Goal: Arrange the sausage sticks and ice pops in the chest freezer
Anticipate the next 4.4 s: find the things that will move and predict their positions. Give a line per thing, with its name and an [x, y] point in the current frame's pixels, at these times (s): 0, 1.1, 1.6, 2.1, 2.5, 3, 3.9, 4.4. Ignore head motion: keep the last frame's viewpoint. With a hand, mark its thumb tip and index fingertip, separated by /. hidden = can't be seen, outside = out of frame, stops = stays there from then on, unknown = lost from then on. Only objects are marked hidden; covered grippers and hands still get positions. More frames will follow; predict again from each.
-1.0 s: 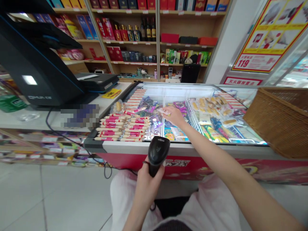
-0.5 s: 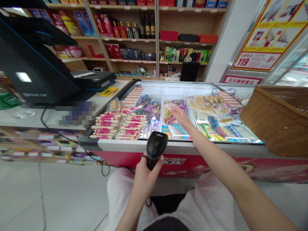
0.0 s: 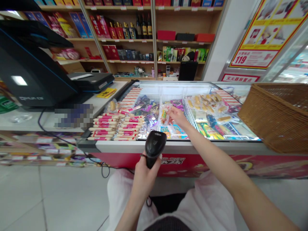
black barcode scanner: [154, 146] [152, 148] [143, 152] [130, 156] [131, 155] [136, 154] [150, 149] [150, 146]
clear-wrapped yellow snack: [165, 115] [199, 104] hidden hidden hidden hidden hidden hidden
clear-wrapped yellow snack: [112, 106] [112, 106] [112, 106] [107, 106] [123, 104] [139, 101] [163, 111] [157, 115]
left hand: [160, 156]/[156, 155] [158, 158]/[153, 157] [147, 162]/[144, 159] [133, 165]/[132, 162] [135, 163]/[134, 160] [139, 163]/[138, 158] [156, 159]/[152, 157] [156, 155]/[151, 155]
right hand: [165, 110]/[166, 114] [201, 104]/[199, 102] [137, 109]/[134, 108] [104, 111]/[105, 107] [127, 106]/[124, 105] [138, 106]/[136, 95] [161, 105]/[160, 108] [157, 113]/[159, 112]

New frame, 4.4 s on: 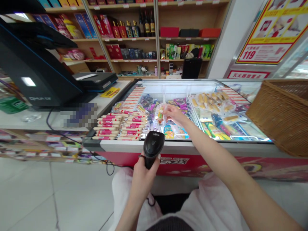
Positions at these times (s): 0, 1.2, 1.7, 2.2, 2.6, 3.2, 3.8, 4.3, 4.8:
black barcode scanner: [153, 146] [151, 149] [146, 151] [146, 152] [146, 152] [150, 149] [154, 148] stops
clear-wrapped yellow snack: [160, 114] [206, 100] hidden hidden hidden hidden hidden hidden hidden
clear-wrapped yellow snack: hidden hidden [139, 109] [139, 109] [142, 110] [163, 113] [163, 114] [162, 115] [167, 109]
left hand: [159, 156]/[154, 155] [158, 159]/[153, 159] [151, 161]/[148, 158] [150, 162]/[147, 158] [150, 162]/[147, 158] [156, 160]/[152, 158] [160, 159]/[156, 158] stops
right hand: [160, 112]/[162, 111] [205, 99]/[203, 97] [144, 108]/[144, 109] [140, 112]/[145, 111] [142, 111]/[146, 112] [165, 111]/[167, 107] [163, 109]/[165, 106] [162, 110]/[163, 107] [170, 107]/[170, 101]

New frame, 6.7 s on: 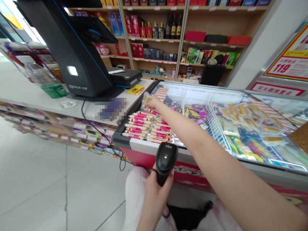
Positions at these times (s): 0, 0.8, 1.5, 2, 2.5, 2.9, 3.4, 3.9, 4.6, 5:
black barcode scanner: [166, 160] [188, 158] [192, 160] [192, 161] [192, 161] [188, 166] [178, 170] [175, 170] [200, 166] [203, 166]
clear-wrapped yellow snack: [146, 99] [204, 124] [208, 123] [284, 109] hidden hidden hidden hidden hidden hidden
sausage stick with pink label: hidden hidden hidden hidden hidden hidden hidden [175, 133] [220, 139] [219, 140]
left hand: [171, 171]/[166, 165] [196, 172]/[186, 165] [202, 175]/[191, 171] [204, 175]/[191, 176] [206, 175]/[192, 175] [200, 183]/[188, 177] [188, 187]/[179, 182] [184, 187]/[177, 179] [209, 183]/[198, 174] [214, 185]/[202, 175]
right hand: [143, 105]/[147, 100] [203, 127]/[204, 126] [206, 127]/[209, 127] [282, 112]/[278, 108] [287, 129]/[278, 138] [277, 132]/[273, 135] [177, 136]/[174, 133] [176, 134]/[175, 133] [220, 142]/[220, 137] [219, 143]/[220, 139]

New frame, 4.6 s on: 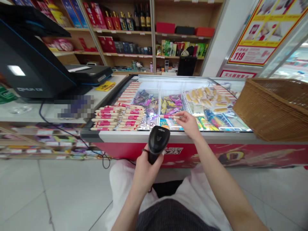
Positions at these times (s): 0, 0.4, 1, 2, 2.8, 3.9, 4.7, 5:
black barcode scanner: [157, 141] [159, 141] [154, 144] [145, 146] [151, 146] stops
sausage stick with pink label: [169, 117] [168, 118] [207, 121] [221, 130] stops
sausage stick with pink label: hidden hidden hidden [137, 117] [157, 124] [161, 123] [219, 126] [220, 127]
left hand: [162, 152]/[157, 148] [164, 151]/[159, 148] [160, 154]/[155, 150] [151, 157]/[146, 153] [156, 155]/[151, 151] stops
right hand: [174, 120]/[176, 116] [174, 121]/[175, 118] [213, 123]/[207, 120] [139, 119]/[137, 117] [163, 123]/[161, 120] [169, 125]/[167, 123] [226, 125]/[219, 123] [186, 121]/[180, 120]

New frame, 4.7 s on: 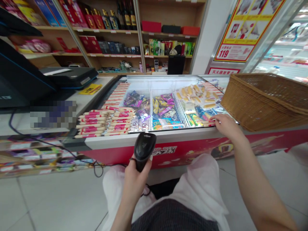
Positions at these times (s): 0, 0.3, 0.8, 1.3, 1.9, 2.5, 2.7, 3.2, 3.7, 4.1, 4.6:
black barcode scanner: [144, 148] [143, 149] [135, 151] [138, 150] [142, 147] [139, 148] [142, 148] [144, 148] [138, 149] [132, 152] [134, 150]
sausage stick with pink label: hidden hidden [124, 119] [140, 123] [147, 122] [165, 118] [193, 114] [212, 116] [208, 120] stops
left hand: [151, 157]/[146, 155] [149, 158]/[144, 154] [141, 161]/[137, 157] [144, 159]/[140, 157] [148, 156]/[144, 153] [147, 158]/[142, 155] [148, 157]/[143, 155] [152, 156]/[146, 161] [144, 159]/[139, 156] [138, 161]/[135, 159] [140, 159]/[136, 157]
right hand: [215, 120]/[209, 119] [177, 120]/[171, 119] [129, 120]/[128, 119] [147, 120]/[149, 120] [153, 119]/[157, 120] [171, 119]/[171, 116] [199, 115]/[195, 112] [215, 116]/[209, 117] [157, 118]/[152, 117] [131, 116]/[130, 116] [138, 119]/[137, 118]

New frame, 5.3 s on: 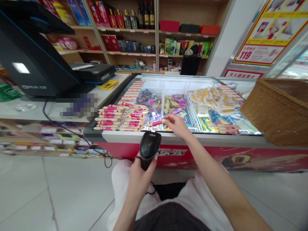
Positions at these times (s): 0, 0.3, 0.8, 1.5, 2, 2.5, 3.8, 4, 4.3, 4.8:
sausage stick with pink label: [156, 123] [157, 123] [160, 121] [207, 132] stops
sausage stick with pink label: hidden hidden hidden hidden hidden [139, 109] [156, 122] [171, 120] [197, 122] [211, 129]
left hand: [155, 157]/[151, 154] [159, 155]/[154, 154] [159, 156]/[153, 153] [163, 156]/[156, 154] [153, 159]/[149, 154] [150, 158]/[146, 155] [158, 156]/[153, 153] stops
right hand: [163, 120]/[163, 122] [163, 119]/[164, 122] [165, 121]/[167, 121] [214, 126]/[207, 124] [152, 119]/[148, 117] [145, 107]/[144, 108] [163, 124]/[163, 122] [177, 121]/[175, 119] [206, 122]/[201, 120] [180, 116]/[175, 116]

